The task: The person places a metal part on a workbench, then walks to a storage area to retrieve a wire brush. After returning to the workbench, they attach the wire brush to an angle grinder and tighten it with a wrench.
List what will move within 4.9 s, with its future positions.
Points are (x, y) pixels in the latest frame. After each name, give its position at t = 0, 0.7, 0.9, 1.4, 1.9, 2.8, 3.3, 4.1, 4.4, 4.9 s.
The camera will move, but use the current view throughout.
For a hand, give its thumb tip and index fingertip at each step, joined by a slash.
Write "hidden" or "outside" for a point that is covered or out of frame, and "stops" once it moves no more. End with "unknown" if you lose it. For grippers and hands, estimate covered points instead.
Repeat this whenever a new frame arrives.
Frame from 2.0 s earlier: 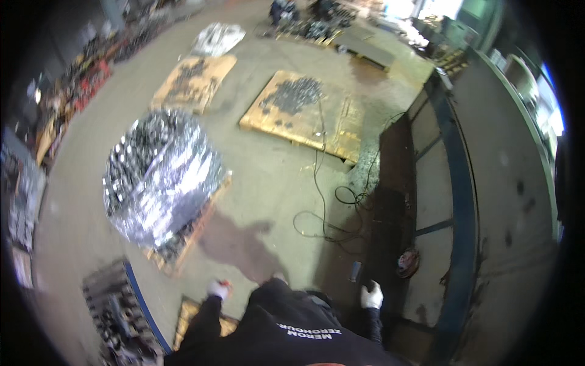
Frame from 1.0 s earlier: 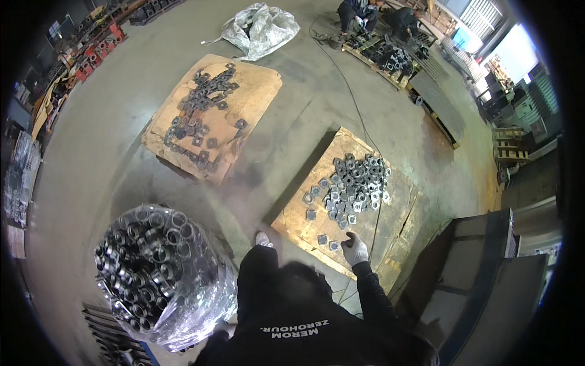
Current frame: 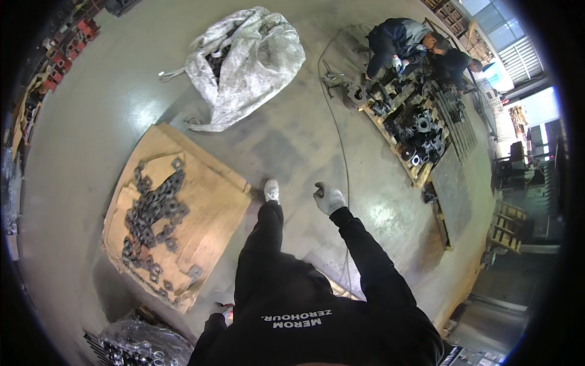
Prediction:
brass wire cup brush with red base: (229, 316) hidden hidden hidden (366, 252) (319, 327) (294, 357) outside outside outside
dark flat wrench: hidden (327, 88) (327, 88) hidden hidden hidden hidden hidden hidden outside
left hand: (230, 304)/(222, 302) (324, 212)/(324, 217) (356, 191)/(357, 198) (440, 180)/(443, 195) (366, 248)/(370, 256) (328, 260)/(337, 248) (291, 358)/(298, 353) outside outside outside
right hand: (316, 194)/(317, 185) (339, 98)/(340, 95) (343, 92)/(344, 91) (329, 71)/(329, 68) (322, 99)/(323, 93) (228, 330)/(227, 329) (192, 351)/(193, 351) outside/(171, 365) outside outside

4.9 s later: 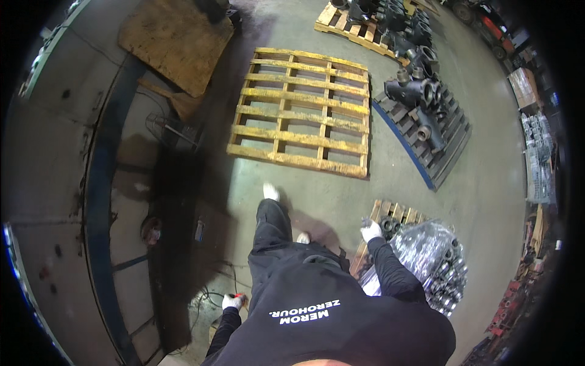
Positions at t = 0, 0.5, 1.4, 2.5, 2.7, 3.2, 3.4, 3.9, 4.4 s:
brass wire cup brush with red base: (240, 299) (200, 95) outside outside outside outside outside outside outside
dark flat wrench: (366, 222) (363, 151) (322, 13) outside outside outside outside outside hidden
left hand: (244, 295)/(233, 296) (202, 95)/(194, 94) outside outside outside outside outside outside outside
right hand: (361, 228)/(361, 224) (355, 147)/(355, 144) (317, 7)/(318, 7) outside outside outside outside outside outside

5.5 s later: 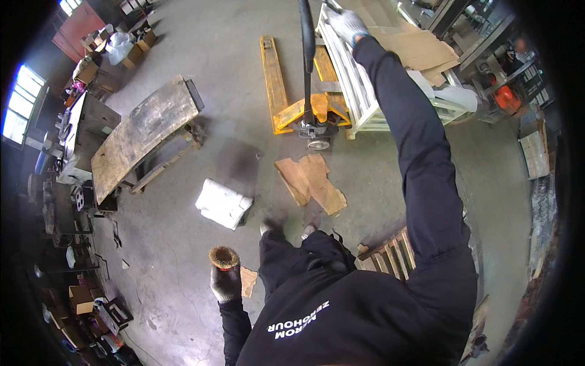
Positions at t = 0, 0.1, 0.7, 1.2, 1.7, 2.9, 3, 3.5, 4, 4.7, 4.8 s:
brass wire cup brush with red base: (224, 259) (221, 256) (190, 184) (186, 239) (184, 268) (177, 304) (179, 306) (175, 304) (177, 320) (201, 351) (207, 361)
dark flat wrench: hidden hidden (323, 69) (276, 207) (266, 247) outside outside hidden hidden hidden hidden
yellow pallet jack: (309, 105) (307, 103) (265, 85) (278, 120) (269, 163) (266, 256) (269, 258) (275, 293) (262, 337) outside (260, 364)
left hand: (234, 265)/(221, 255) (228, 260)/(217, 249) (200, 189)/(191, 180) (183, 243)/(183, 232) (179, 275)/(183, 263) (181, 311)/(177, 302) (182, 314)/(180, 304) (174, 310)/(178, 302) (173, 321)/(180, 315) (196, 350)/(207, 347) (201, 359)/(212, 358)
right hand: (328, 10)/(338, 19) (307, 7)/(323, 16) (319, 68)/(317, 55) (283, 206)/(282, 192) (274, 251)/(273, 236) outside outside outside outside outside outside

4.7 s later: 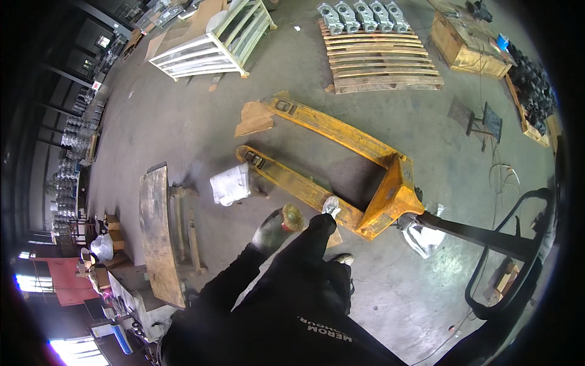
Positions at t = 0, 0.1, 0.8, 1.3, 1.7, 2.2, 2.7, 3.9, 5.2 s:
brass wire cup brush with red base: (291, 218) (301, 212) (340, 141) (386, 55) (365, 26) (314, 66) (264, 19) outside outside
dark flat wrench: hidden hidden hidden (477, 133) (446, 102) (407, 24) (334, 6) outside outside
yellow pallet jack: (386, 195) (391, 200) (409, 179) stops
left hand: (281, 218)/(288, 207) (286, 209)/(299, 202) (327, 145)/(338, 142) (377, 56)/(381, 56) (357, 32)/(360, 33) (303, 75)/(311, 78) (263, 25)/(263, 28) outside outside

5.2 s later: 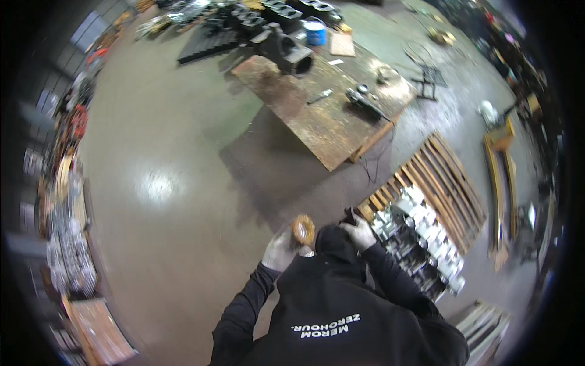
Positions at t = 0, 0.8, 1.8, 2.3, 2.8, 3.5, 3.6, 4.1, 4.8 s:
brass wire cup brush with red base: (303, 230) (334, 96) (352, 91) stops
dark flat wrench: (350, 218) (342, 106) (360, 89) (360, 89) (353, 113) (331, 112) stops
small metal lock nut: (376, 98) (376, 98) (376, 98) (376, 98) (376, 98) (371, 95) (364, 91) (352, 94) (354, 96)
left hand: (290, 229)/(301, 222) (327, 99)/(334, 101) (348, 113)/(347, 116) (348, 111)/(346, 112) (354, 120)/(354, 122) (347, 114)/(337, 107) (352, 111)/(341, 102) (357, 102)/(347, 93) (357, 102)/(349, 92)
right hand: (340, 225)/(340, 220) (339, 104)/(340, 111) (355, 96)/(361, 99) (354, 95)/(362, 100) (358, 117)/(357, 112) (371, 95)/(372, 93) (366, 91)/(365, 88) (353, 92)/(352, 90) (353, 91)/(352, 90)

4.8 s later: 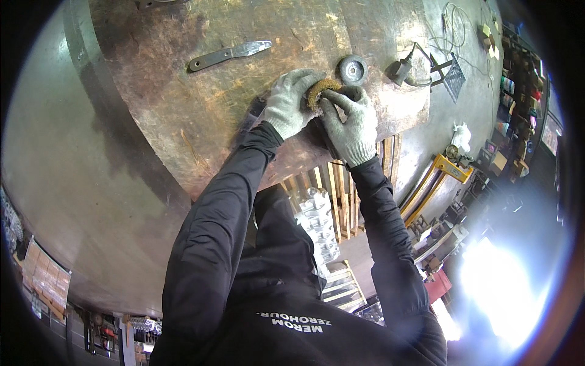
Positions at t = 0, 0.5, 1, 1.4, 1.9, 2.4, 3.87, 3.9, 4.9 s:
black angle grinder: (327, 133) (328, 131) (326, 131) (326, 130) (329, 131) (329, 132) (328, 133) (329, 134) (325, 121)
left hand: (320, 107)/(319, 76) (318, 109)/(314, 74) (318, 107)/(313, 73) (318, 107)/(314, 74) (319, 107)/(313, 74) (316, 106)/(312, 76) (315, 106)/(314, 74) (316, 107)/(314, 74) (278, 115)/(261, 86)
right hand: (326, 104)/(328, 95) (334, 106)/(334, 100) (331, 106)/(327, 99) (327, 105)/(325, 100) (328, 101)/(325, 93) (322, 97)/(325, 90) (326, 98)/(325, 93) (324, 99)/(324, 94) (312, 140)/(313, 136)

